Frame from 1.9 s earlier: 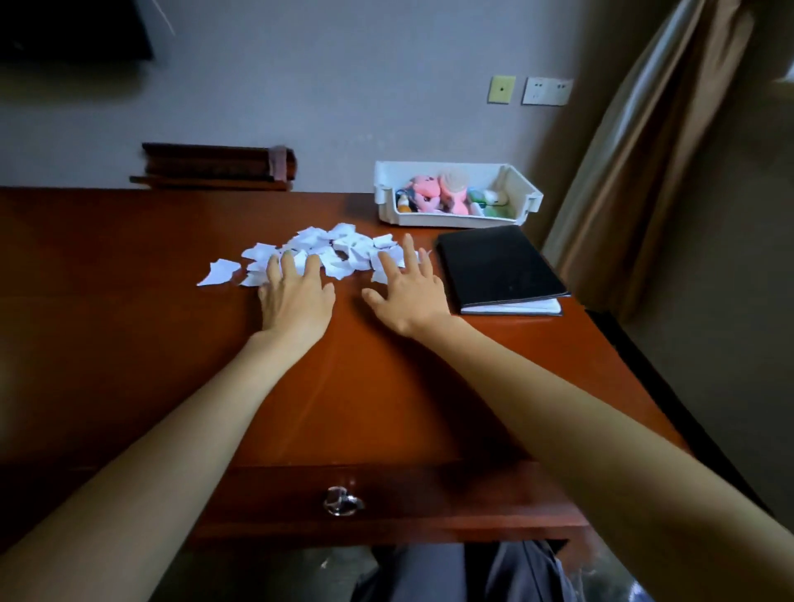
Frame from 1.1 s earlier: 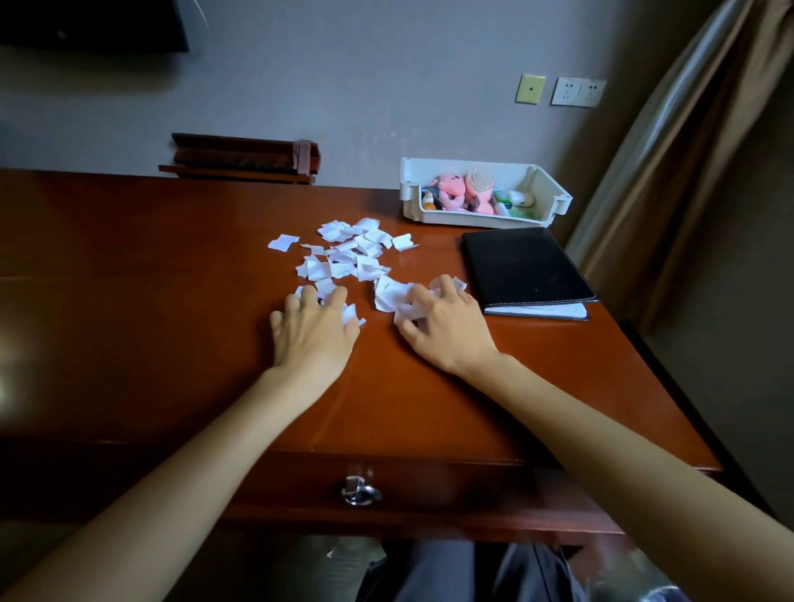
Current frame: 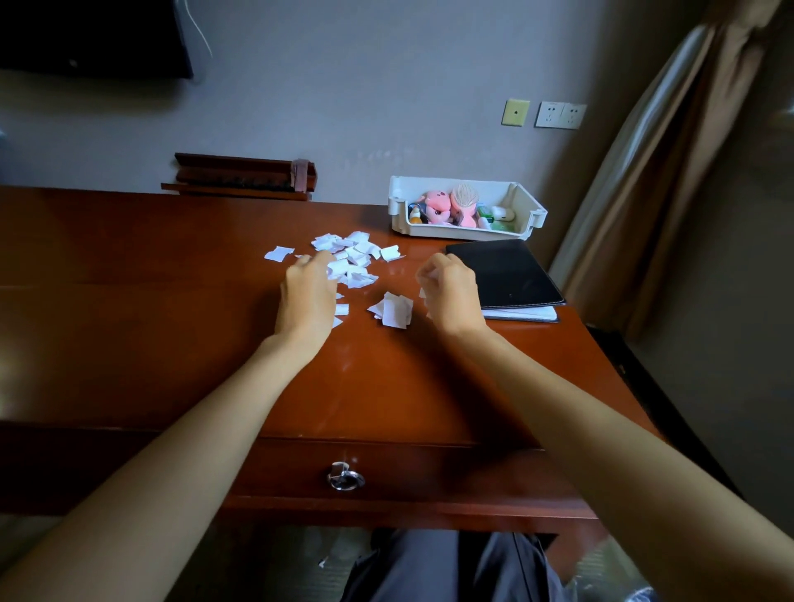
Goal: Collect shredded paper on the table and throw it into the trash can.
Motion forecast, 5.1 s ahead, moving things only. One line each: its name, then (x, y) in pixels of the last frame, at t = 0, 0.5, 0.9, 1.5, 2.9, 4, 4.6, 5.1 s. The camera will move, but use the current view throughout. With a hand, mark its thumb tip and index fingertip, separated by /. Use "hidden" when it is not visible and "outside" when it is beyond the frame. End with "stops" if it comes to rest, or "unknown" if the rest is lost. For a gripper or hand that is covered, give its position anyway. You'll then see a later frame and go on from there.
bunch of white paper scraps: (330, 271) (545, 312) outside (783, 600) hidden hidden hidden hidden
bunch of white paper scraps: (424, 288) (592, 342) (792, 511) hidden hidden hidden hidden hidden
bunch of white paper scraps: (344, 276) (344, 276) (344, 276) (344, 276) (344, 276) (344, 276) (327, 286) (350, 314)
bunch of white paper scraps: (393, 310) (393, 310) (393, 310) (393, 310) (393, 310) (393, 310) (366, 289) (399, 318)
left hand: (328, 272)/(325, 251) (537, 304)/(539, 293) (786, 465)/outside (758, 591)/(760, 596) (701, 548)/(696, 525) (338, 315)/(312, 275) (338, 291)/(329, 273) (357, 319)/(343, 287)
right hand: (427, 273)/(420, 273) (615, 320)/(594, 323) outside outside outside/(765, 592) (383, 325)/(395, 276) (364, 289)/(354, 277) (396, 330)/(396, 301)

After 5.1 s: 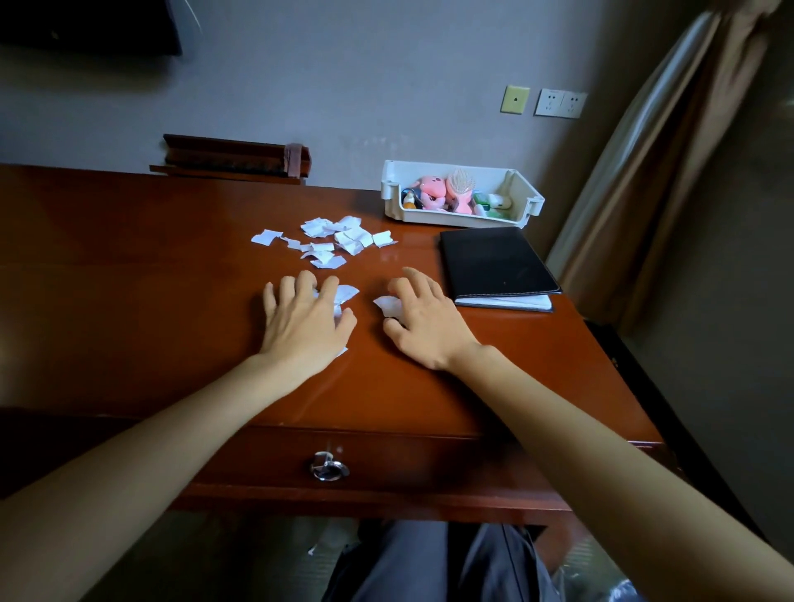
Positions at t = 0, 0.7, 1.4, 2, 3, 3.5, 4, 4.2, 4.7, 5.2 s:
bunch of white paper scraps: (337, 299) (349, 285) (603, 324) (790, 556) outside hidden hidden hidden hidden hidden
bunch of white paper scraps: (390, 305) (401, 300) (659, 333) outside outside hidden hidden hidden hidden hidden
left hand: (345, 305)/(331, 272) (354, 282)/(341, 266) (621, 298)/(592, 303) outside/(776, 539) outside (692, 567)/(681, 557) (673, 343)/(657, 331) (531, 299)/(517, 294) (319, 250)/(295, 234) (314, 244)/(305, 237)
right hand: (385, 317)/(386, 288) (396, 299)/(405, 297) (650, 324)/(661, 348) outside outside outside/(738, 599) (737, 411)/(735, 402) (592, 347)/(585, 334) (364, 270)/(379, 241) (352, 250)/(349, 242)

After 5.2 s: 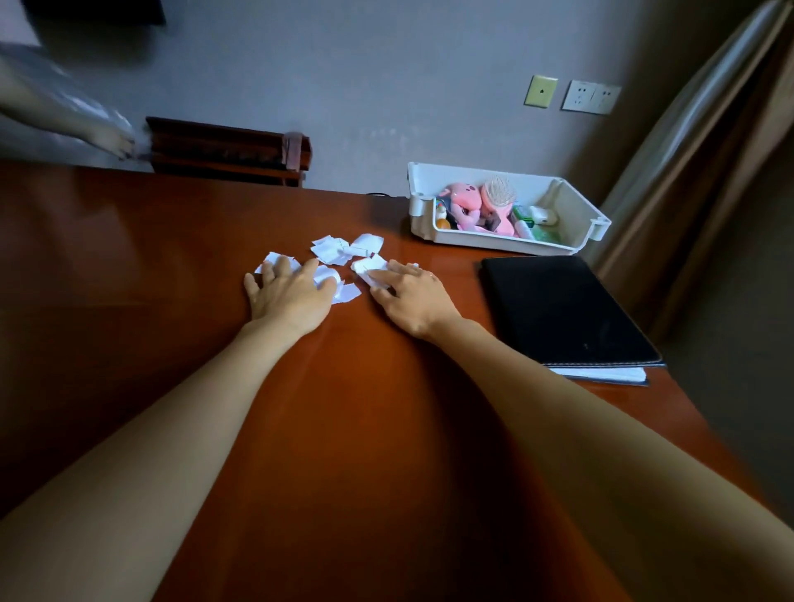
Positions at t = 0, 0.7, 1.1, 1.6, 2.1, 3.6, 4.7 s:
bunch of white paper scraps: (316, 278) (342, 356) (363, 339) (369, 337) (715, 404) outside hidden
bunch of white paper scraps: (372, 268) (419, 344) (410, 347) (465, 355) (778, 413) outside hidden
left hand: (326, 275)/(314, 261) (349, 352)/(315, 321) (354, 350)/(343, 322) (370, 323)/(352, 321) (708, 408)/(712, 408) outside outside
right hand: (375, 284)/(370, 271) (404, 358)/(418, 304) (404, 342)/(412, 328) (466, 360)/(465, 363) (793, 418)/(779, 429) outside outside

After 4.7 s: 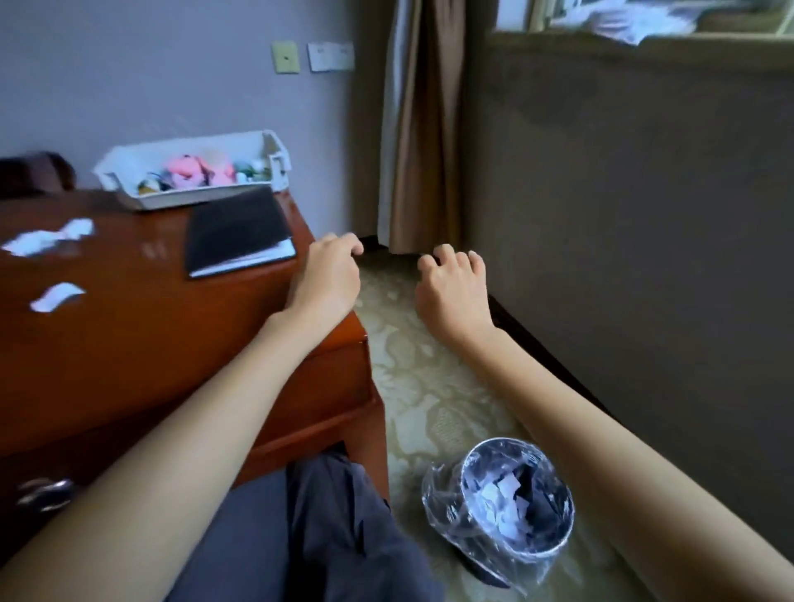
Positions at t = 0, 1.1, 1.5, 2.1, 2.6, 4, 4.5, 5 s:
bunch of white paper scraps: (30, 242) (30, 242) (44, 243) (40, 312) (32, 327) (473, 316) (511, 433) (504, 468)
bunch of white paper scraps: (76, 228) (76, 228) (67, 236) (84, 299) (108, 318) (507, 330) (540, 450) (527, 484)
left hand: (337, 254)/(357, 246) (21, 252)/outside (38, 245)/(49, 232) (22, 313)/(25, 299) (45, 320)/(32, 306) (467, 307)/(483, 305) (496, 422)/(503, 427) (505, 465)/(497, 472)
right hand: (434, 290)/(431, 283) (63, 254)/(63, 220) (58, 243)/(61, 235) (96, 310)/(79, 297) (74, 322)/(99, 295) (508, 315)/(506, 323) (550, 453)/(547, 457) (536, 480)/(533, 489)

